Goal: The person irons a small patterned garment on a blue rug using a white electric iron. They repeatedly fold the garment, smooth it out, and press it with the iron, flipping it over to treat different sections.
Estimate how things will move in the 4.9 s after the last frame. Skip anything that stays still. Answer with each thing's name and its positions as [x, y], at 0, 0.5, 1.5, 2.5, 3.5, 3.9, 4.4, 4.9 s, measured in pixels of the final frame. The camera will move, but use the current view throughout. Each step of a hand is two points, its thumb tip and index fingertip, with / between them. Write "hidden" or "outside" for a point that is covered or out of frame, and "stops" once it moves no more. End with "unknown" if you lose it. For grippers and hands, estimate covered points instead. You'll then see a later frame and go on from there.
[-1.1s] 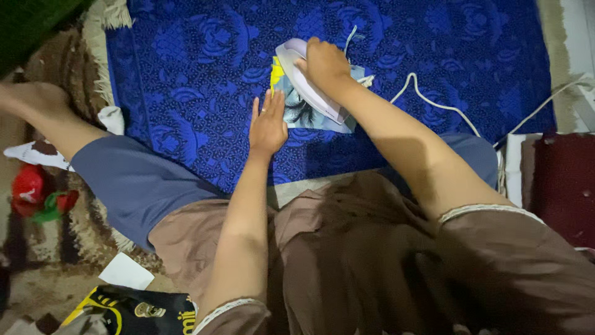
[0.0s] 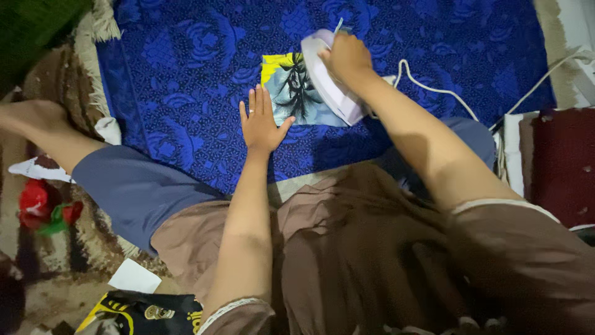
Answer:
white electric iron: [333, 78] [344, 82] [368, 79] [371, 77] [401, 38] [426, 49] stops
folded blue and yellow palm-print garment: [302, 91] [302, 91] [302, 91] [302, 91] [302, 91] [314, 82] [373, 100] outside
left hand: [294, 118]/[263, 88] [293, 117]/[262, 86] [295, 117]/[264, 86] [295, 117]/[263, 86] [275, 117]/[277, 103] [273, 109]/[274, 102] [347, 57]/[350, 51] outside
right hand: [320, 54]/[340, 43] [336, 56]/[356, 51] [359, 58]/[381, 50] [363, 58]/[384, 49] [394, 15]/[407, 0] [330, 122]/[329, 110] [441, 124]/[445, 110] outside

